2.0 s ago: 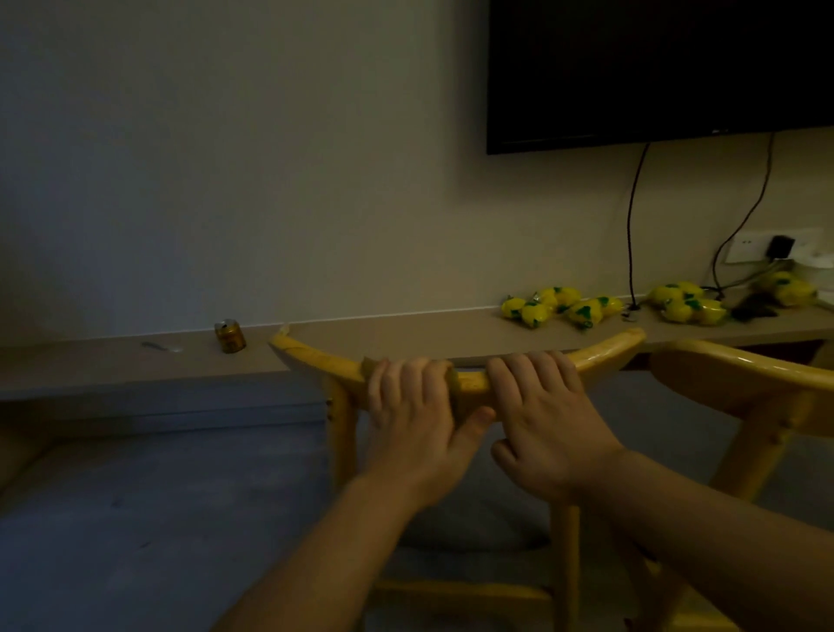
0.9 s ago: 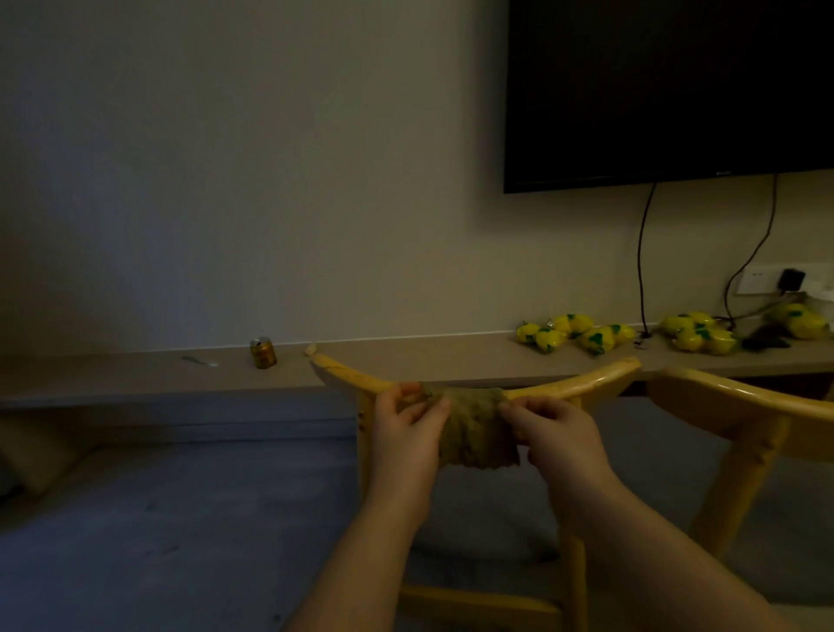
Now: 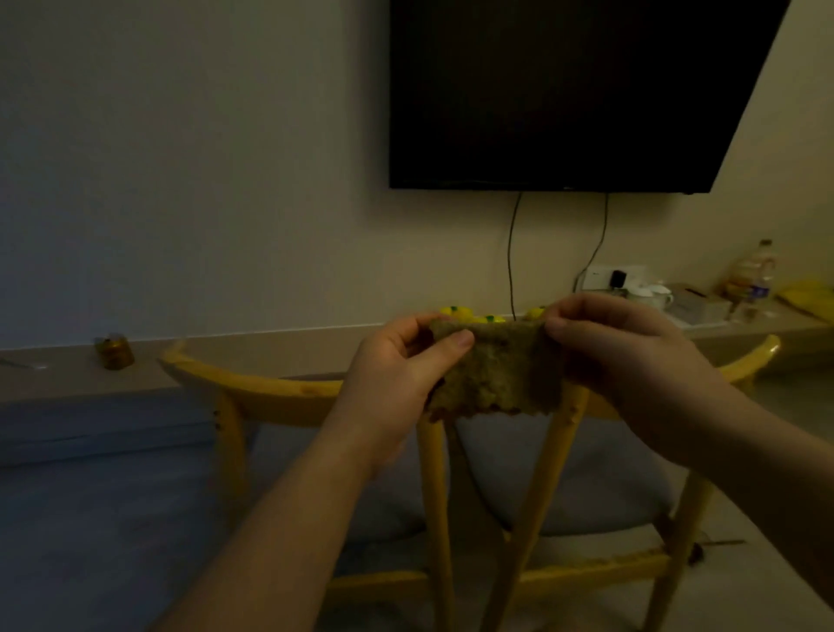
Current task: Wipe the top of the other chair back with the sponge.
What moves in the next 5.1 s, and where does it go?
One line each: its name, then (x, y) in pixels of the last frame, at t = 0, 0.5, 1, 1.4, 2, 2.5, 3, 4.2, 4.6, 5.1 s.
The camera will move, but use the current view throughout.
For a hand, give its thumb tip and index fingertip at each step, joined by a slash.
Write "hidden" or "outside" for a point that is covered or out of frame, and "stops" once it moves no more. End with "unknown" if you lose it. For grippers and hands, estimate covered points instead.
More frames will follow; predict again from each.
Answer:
olive-brown sponge cloth: (498, 369) (612, 278) (589, 310) (572, 334) (548, 366) (553, 367) (569, 365) hidden (565, 362) (547, 357)
left hand: (470, 339)/(471, 329) (505, 278)/(506, 258) (499, 413)/(498, 345) (500, 396)/(510, 330) (495, 403)/(510, 334) (496, 403)/(512, 335) (495, 405)/(510, 336) (497, 408)/(505, 338) (499, 407)/(506, 339) (504, 405)/(506, 339)
right hand: (542, 324)/(536, 332) (619, 268)/(604, 268) (559, 383)/(523, 339) (571, 392)/(530, 347) (591, 397)/(556, 357) (595, 397)/(559, 356) (608, 400)/(569, 359) (580, 385)/(537, 350) (609, 400)/(555, 369) (590, 408)/(548, 383)

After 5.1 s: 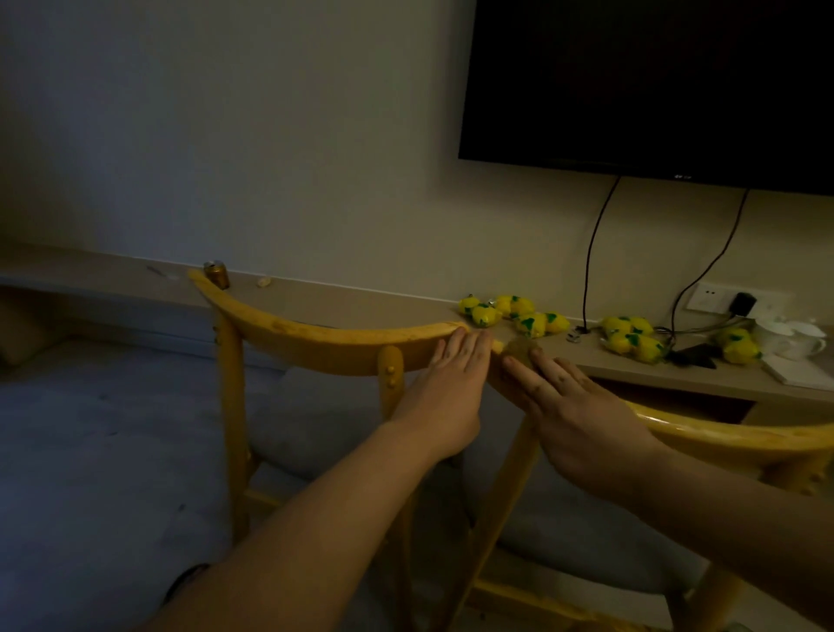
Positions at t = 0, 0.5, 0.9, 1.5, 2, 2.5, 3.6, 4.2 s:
olive-brown sponge cloth: (519, 352) (561, 371) (581, 387) (598, 398) (610, 401) (591, 394) (571, 380) (609, 401)
left hand: (463, 392)/(484, 323) (459, 393)/(482, 320) (464, 387)/(495, 319) (493, 404)/(530, 339) (497, 404)/(531, 338) (497, 410)/(530, 337) (496, 415)/(530, 341) (560, 439)/(587, 358)
right hand: (546, 419)/(517, 382) (596, 438)/(544, 390) (620, 438)/(581, 371) (633, 451)/(595, 387) (647, 454)/(610, 386) (623, 445)/(589, 382) (593, 439)/(566, 376) (650, 457)/(616, 388)

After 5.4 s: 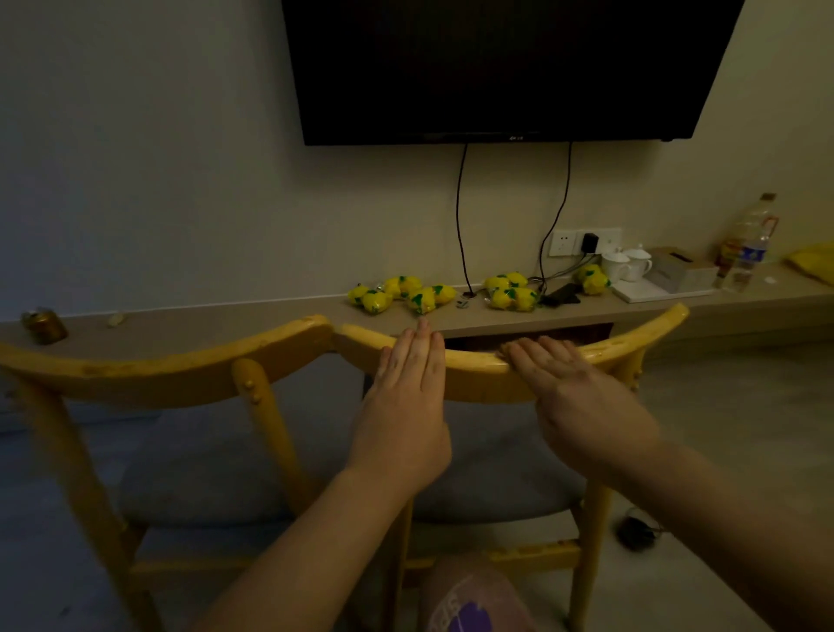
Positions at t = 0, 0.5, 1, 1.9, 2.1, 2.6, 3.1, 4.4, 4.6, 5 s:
olive-brown sponge cloth: (508, 352) (456, 355) (482, 357) (524, 361) (511, 366) (522, 360) (533, 367) (532, 363) (562, 363) (583, 348)
left hand: (440, 411)/(434, 326) (433, 416)/(434, 346) (447, 414)/(433, 341) (483, 423)/(469, 338) (480, 423)/(468, 338) (483, 423)/(467, 336) (486, 426)/(467, 338) (492, 424)/(467, 335) (517, 420)/(492, 329) (546, 425)/(526, 338)
right hand: (534, 388)/(504, 335) (501, 397)/(465, 361) (522, 392)/(478, 344) (563, 396)/(520, 353) (560, 392)/(510, 354) (575, 399)/(514, 365) (591, 392)/(534, 362) (577, 398)/(530, 352) (610, 399)/(562, 353) (620, 390)/(583, 341)

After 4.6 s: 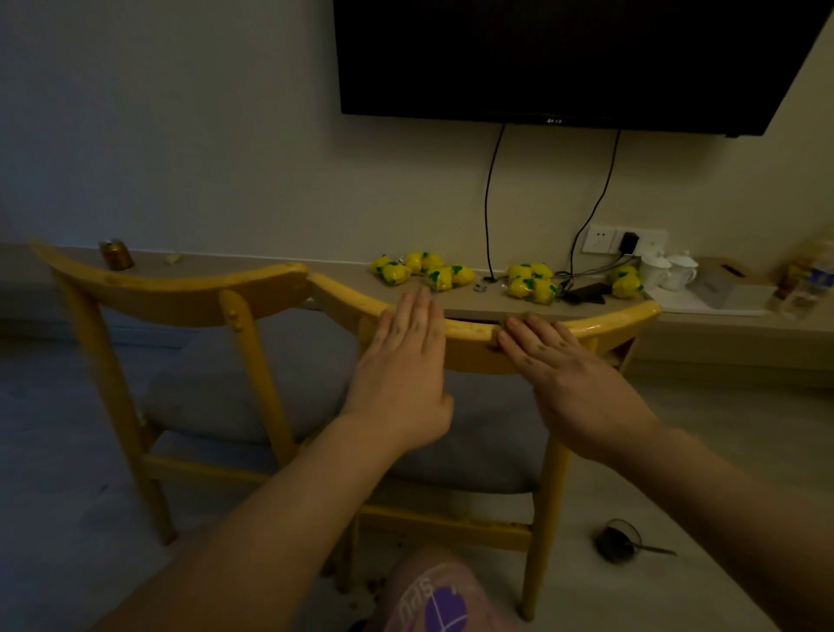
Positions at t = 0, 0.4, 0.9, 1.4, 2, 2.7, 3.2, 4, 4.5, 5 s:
olive-brown sponge cloth: (500, 335) (527, 326) (525, 323) (501, 328) (540, 321) (498, 331) (530, 325) (590, 313) (595, 313) (624, 311)
left hand: (448, 381)/(436, 292) (477, 392)/(471, 307) (484, 393)/(472, 308) (483, 391)/(471, 307) (486, 391)/(471, 304) (486, 391)/(472, 305) (515, 379)/(482, 294) (565, 385)/(541, 300) stops
right hand: (540, 376)/(501, 325) (555, 370)/(528, 319) (542, 367)/(526, 317) (528, 362)/(503, 319) (573, 358)/(548, 308) (529, 383)/(502, 332) (561, 374)/(534, 325) (615, 351)/(590, 303) (622, 356)/(597, 303) (619, 360)/(617, 311)

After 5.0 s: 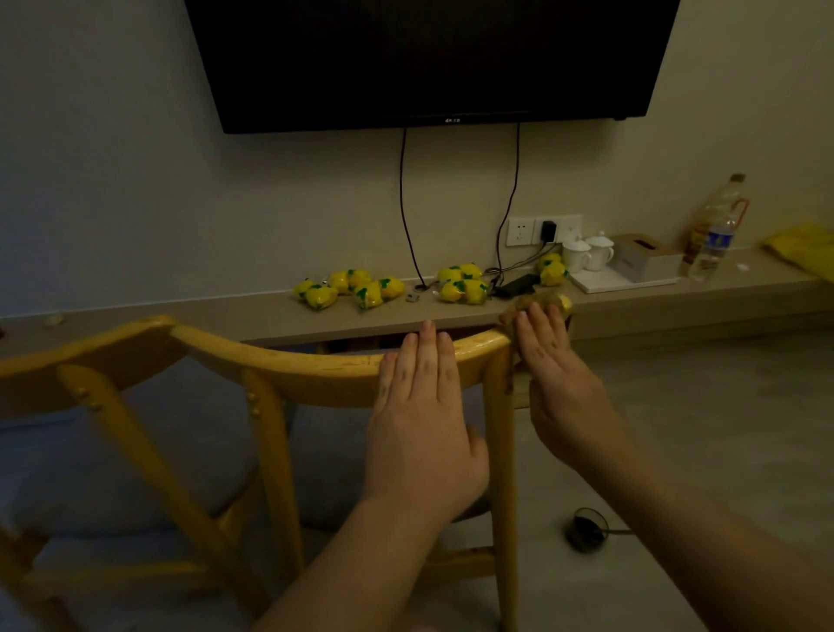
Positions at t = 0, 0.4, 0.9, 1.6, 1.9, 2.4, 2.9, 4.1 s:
olive-brown sponge cloth: (532, 314) (539, 322) (535, 323) (557, 306) (533, 322) (495, 323) (528, 324) (547, 334)
left hand: (482, 414)/(439, 323) (483, 416)/(441, 323) (486, 416)/(442, 324) (480, 421)/(441, 325) (481, 418)/(442, 325) (481, 419)/(443, 326) (481, 422)/(442, 328) (475, 429)/(442, 337)
right hand: (535, 368)/(525, 314) (517, 373)/(536, 313) (514, 375)/(534, 314) (542, 349)/(569, 291) (510, 376)/(525, 311) (504, 381)/(474, 333) (513, 382)/(517, 326) (518, 377)/(529, 338)

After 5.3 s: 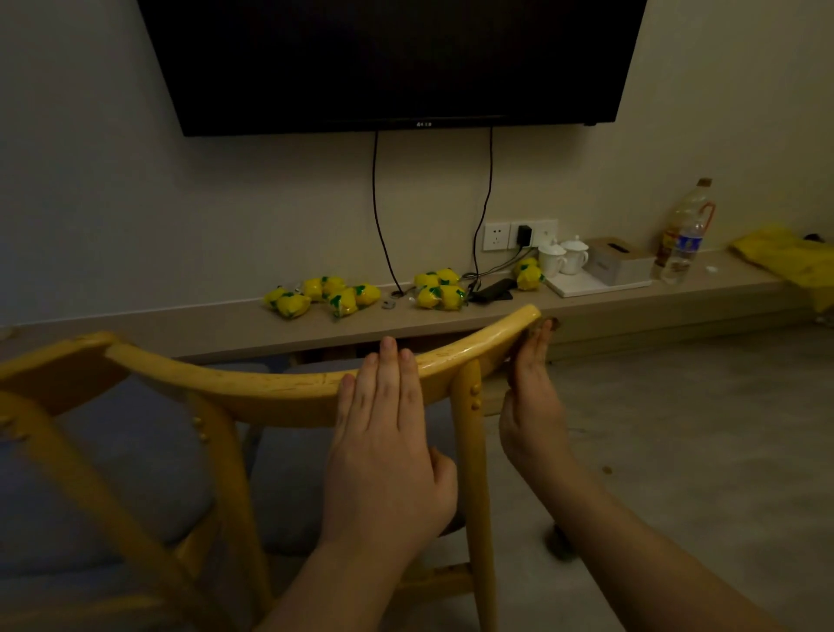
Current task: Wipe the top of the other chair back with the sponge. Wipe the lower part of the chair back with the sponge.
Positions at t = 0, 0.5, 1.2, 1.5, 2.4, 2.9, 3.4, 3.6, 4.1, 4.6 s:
olive-brown sponge cloth: (540, 331) (489, 334) (428, 348) (398, 355) (435, 350) (383, 394) (349, 485) (359, 471) (368, 499) (380, 464)
left hand: (439, 454)/(403, 354) (443, 444)/(403, 345) (352, 446)/(332, 350) (352, 454)/(336, 356) (353, 456)/(333, 357) (318, 426)/(307, 383) (299, 450)/(295, 437) (323, 465)/(357, 453) (316, 478)/(323, 471) (378, 462)/(348, 431)
right hand: (513, 386)/(538, 325) (484, 393)/(486, 331) (458, 401)/(420, 345) (404, 421)/(379, 365) (426, 408)/(408, 349) (417, 368)/(383, 354) (365, 467)/(363, 434) (373, 457)/(372, 420) (423, 472)/(400, 469) (409, 467)/(398, 430)

